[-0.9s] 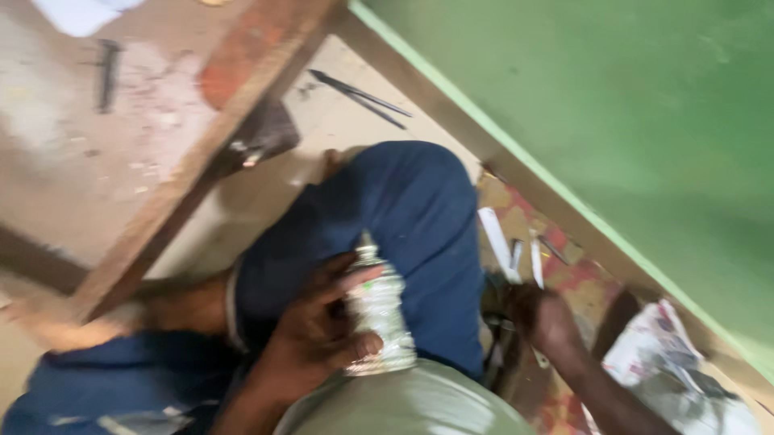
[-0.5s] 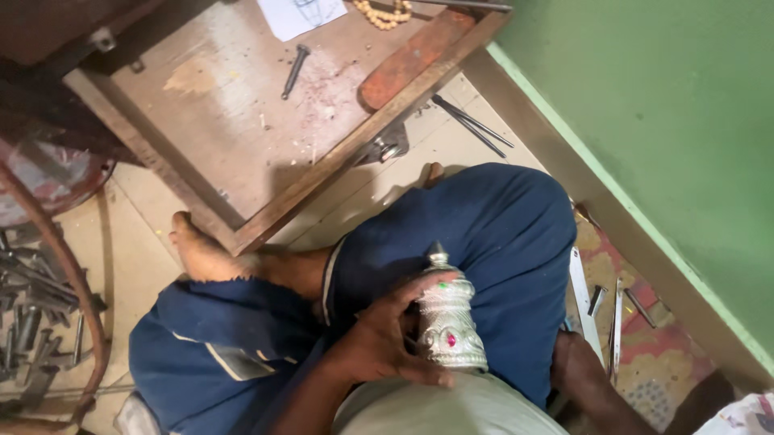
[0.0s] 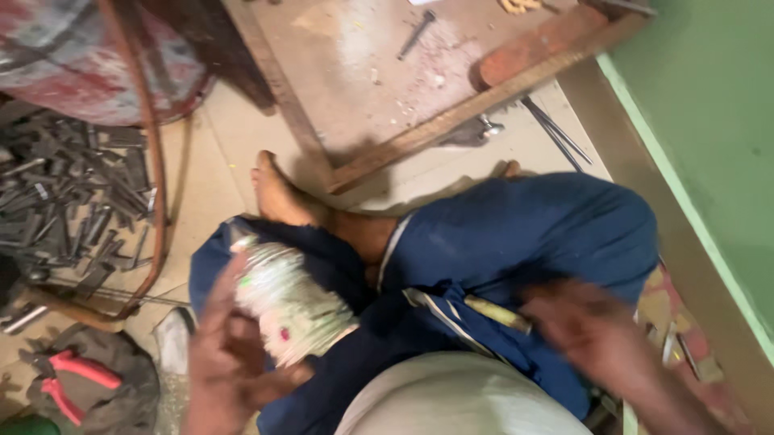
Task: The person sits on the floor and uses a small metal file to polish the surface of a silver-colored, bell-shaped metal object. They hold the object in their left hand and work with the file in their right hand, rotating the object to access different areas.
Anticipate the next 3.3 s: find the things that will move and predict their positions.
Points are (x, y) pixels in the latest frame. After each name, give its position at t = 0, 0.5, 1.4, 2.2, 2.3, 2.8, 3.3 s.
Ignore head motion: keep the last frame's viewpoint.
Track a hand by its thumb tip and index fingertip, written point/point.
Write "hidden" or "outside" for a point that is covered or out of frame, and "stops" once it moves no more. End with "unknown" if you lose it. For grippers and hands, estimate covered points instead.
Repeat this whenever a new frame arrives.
silver bell-shaped ornament: (290, 302) (509, 287) (531, 286) stops
small brass-colored polishing tool: (502, 315) (625, 274) (619, 261) (573, 273) (599, 272) (574, 263) (611, 276)
left hand: (310, 381)/(251, 257) (532, 338)/(509, 243) (561, 347)/(528, 249) (559, 348)/(523, 248) stops
right hand: (542, 308)/(537, 283) (618, 286)/(620, 247) (610, 275)/(671, 239) (569, 288)/(591, 257) (573, 294)/(615, 256) (576, 285)/(600, 254) (577, 291)/(596, 263)

